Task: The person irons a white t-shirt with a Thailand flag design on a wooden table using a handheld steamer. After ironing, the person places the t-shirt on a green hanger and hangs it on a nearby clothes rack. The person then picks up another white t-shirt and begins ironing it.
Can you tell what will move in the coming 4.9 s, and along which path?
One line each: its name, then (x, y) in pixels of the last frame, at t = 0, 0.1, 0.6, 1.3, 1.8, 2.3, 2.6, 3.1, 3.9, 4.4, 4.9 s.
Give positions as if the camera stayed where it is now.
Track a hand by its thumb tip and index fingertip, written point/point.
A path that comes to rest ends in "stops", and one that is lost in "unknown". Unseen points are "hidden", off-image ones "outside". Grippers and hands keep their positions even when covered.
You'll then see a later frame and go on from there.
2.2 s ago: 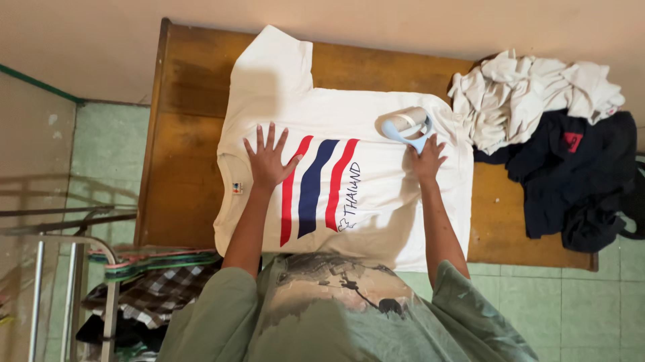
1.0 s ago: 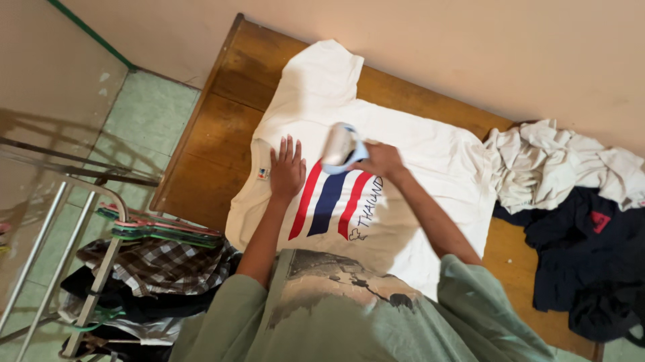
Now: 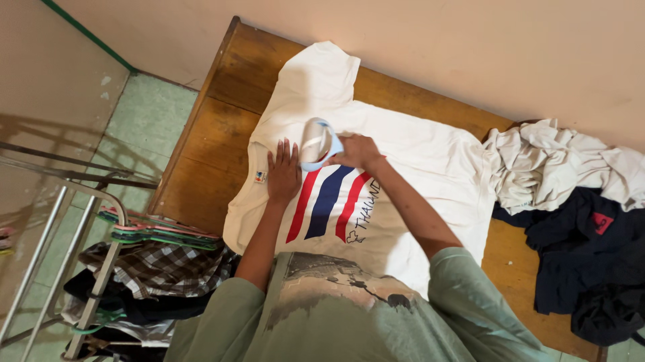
light blue lint roller: (321, 145) (338, 149) (418, 175) (345, 150) (410, 170) (321, 135) (369, 152) (382, 162) (414, 172) (420, 186) (396, 190)
left hand: (298, 166)/(294, 145) (299, 163)/(294, 144) (297, 161)/(293, 142) (296, 160)/(290, 144) (299, 160)/(291, 140) (312, 187)/(291, 150) (308, 168)/(292, 140) (304, 154)/(292, 132) (322, 165)/(305, 144) (353, 193)/(347, 165) (341, 196)/(334, 160)
right hand: (326, 167)/(336, 142) (343, 170)/(346, 151) (423, 198)/(432, 173) (351, 171)/(355, 151) (413, 190)/(424, 162) (324, 156)/(333, 130) (375, 172)/(381, 153) (388, 183)/(392, 158) (416, 194)/(431, 173) (412, 206)/(426, 201) (399, 210)/(415, 193)

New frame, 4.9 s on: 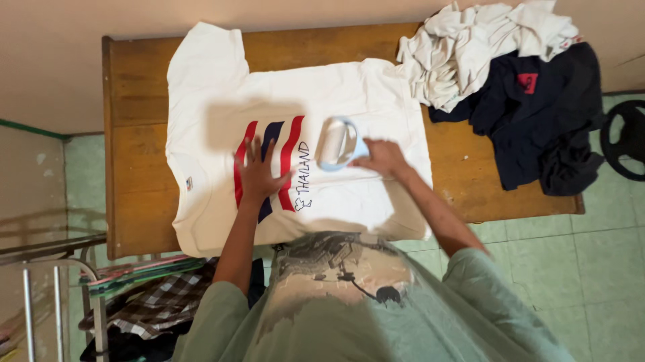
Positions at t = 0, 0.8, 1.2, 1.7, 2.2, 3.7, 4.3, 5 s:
light blue lint roller: (342, 145) (409, 130) (331, 135) (399, 133) (332, 134) (379, 128) (348, 136) (419, 129)
left hand: (293, 173)/(271, 141) (296, 147)/(281, 121) stops
right hand: (351, 163)/(361, 140) (416, 132)/(436, 132) (338, 134)/(354, 131) (411, 134)/(427, 137) (341, 133)/(359, 133) (390, 131)/(406, 130) (358, 132)/(368, 125) (429, 132)/(441, 136)

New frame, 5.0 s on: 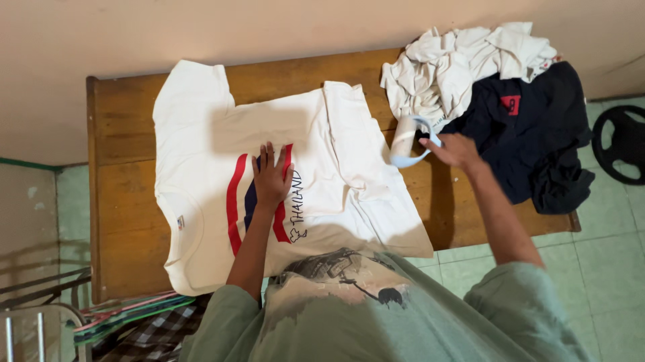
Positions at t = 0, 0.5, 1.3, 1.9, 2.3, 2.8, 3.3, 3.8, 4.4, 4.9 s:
light blue lint roller: (414, 141) (361, 148) (369, 118) (396, 143) (414, 148) (417, 172) (328, 141) (315, 148) (351, 147) (403, 141)
white Thailand flag t-shirt: (281, 188) (277, 186) (275, 165) (270, 155) (271, 154) (276, 158) (275, 163) stops
left hand: (292, 166)/(283, 146) (261, 190)/(244, 171) (256, 157)/(239, 138) (338, 167)/(331, 138) (340, 174)/(334, 139) (338, 204)/(326, 156) (289, 173)/(263, 149) (274, 178)/(253, 157) (271, 183)/(251, 161) (271, 183)/(251, 162)
right hand: (424, 143)/(436, 146) (371, 170)/(371, 155) (377, 138)/(380, 122) (397, 164)/(402, 151) (407, 170)/(412, 168) (417, 192)/(423, 187) (346, 153)/(349, 143) (321, 145)/(336, 147) (361, 140)/(372, 138) (413, 138)/(426, 138)

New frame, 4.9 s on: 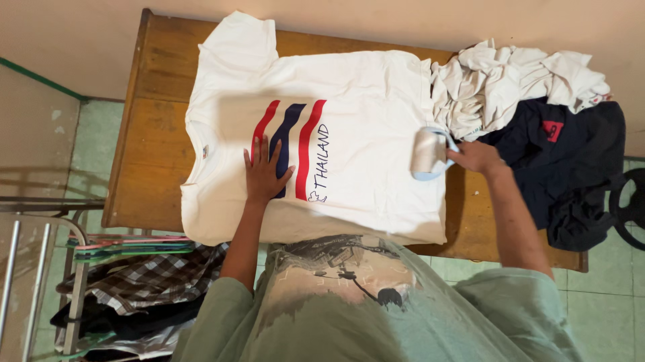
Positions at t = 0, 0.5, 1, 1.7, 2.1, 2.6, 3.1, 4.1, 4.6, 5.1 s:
light blue lint roller: (433, 153) (339, 147) (404, 148) (385, 147) (384, 145) (405, 148) (367, 141) (248, 135) (305, 143) (259, 141)
left hand: (293, 166)/(277, 140) (294, 167)/(279, 140) (294, 168)/(278, 142) (293, 168)/(277, 143) (304, 165)/(290, 138) (312, 165)/(298, 138) (279, 162)/(263, 140) (261, 183)/(217, 154) (253, 173)/(226, 150) (231, 169)/(222, 150)
right hand: (446, 152)/(458, 156) (352, 142)/(364, 147) (415, 146)/(428, 151) (397, 145)/(408, 146) (398, 144)/(408, 144) (418, 148)/(428, 150) (382, 140)/(393, 144) (252, 132)/(271, 130) (314, 143)/(326, 144) (268, 140)/(285, 140)

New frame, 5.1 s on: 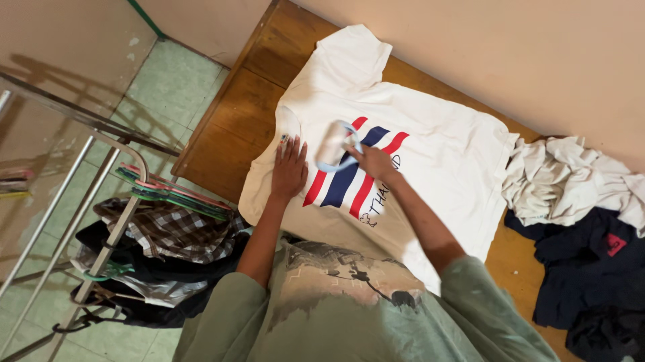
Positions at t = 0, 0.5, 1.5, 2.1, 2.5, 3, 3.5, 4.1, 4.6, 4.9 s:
light blue lint roller: (339, 147) (387, 169) (382, 162) (332, 140) (376, 161) (360, 151) (353, 143) (450, 207) (463, 189) (466, 175)
white Thailand flag t-shirt: (370, 177) (370, 177) (370, 177) (370, 177) (370, 177) (370, 177) (370, 177) (377, 169) (371, 165) (370, 160)
left hand: (306, 163)/(305, 143) (307, 163)/(304, 143) (306, 162)/(304, 142) (306, 163)/(304, 143) (305, 162)/(303, 142) (305, 162)/(303, 142) (317, 168)/(314, 146) (357, 184)/(354, 160) (342, 173)/(336, 148) (343, 159)/(337, 131)
right hand: (349, 150)/(360, 154) (401, 173)/(407, 180) (395, 168)/(402, 173) (345, 142)/(355, 149) (389, 164)/(396, 175) (371, 154)/(379, 161) (355, 166)/(364, 159) (444, 228)/(463, 217) (456, 208)/(474, 196) (460, 194)/(478, 182)

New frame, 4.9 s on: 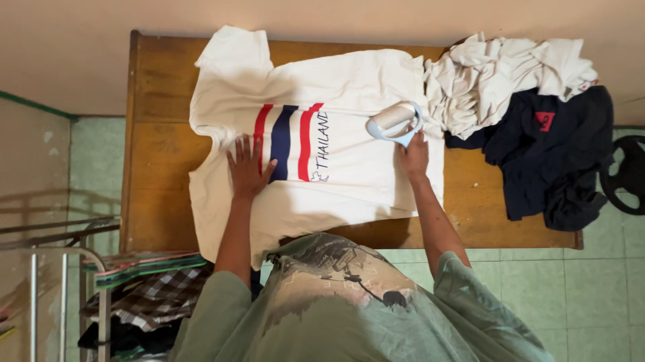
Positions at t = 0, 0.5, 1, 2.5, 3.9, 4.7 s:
light blue lint roller: (397, 124) (400, 124) (426, 143) (455, 154) (349, 161) (370, 164)
left hand: (274, 161)/(256, 137) (298, 172)/(283, 148) (349, 197)/(356, 172) (378, 150)/(387, 133) (338, 199)/(320, 167) (340, 220)/(337, 160)
right hand: (400, 143)/(411, 125) (406, 149)/(413, 135) (426, 169)/(437, 158) (448, 173)/(459, 165) (357, 160)/(364, 161) (378, 165)/(392, 170)

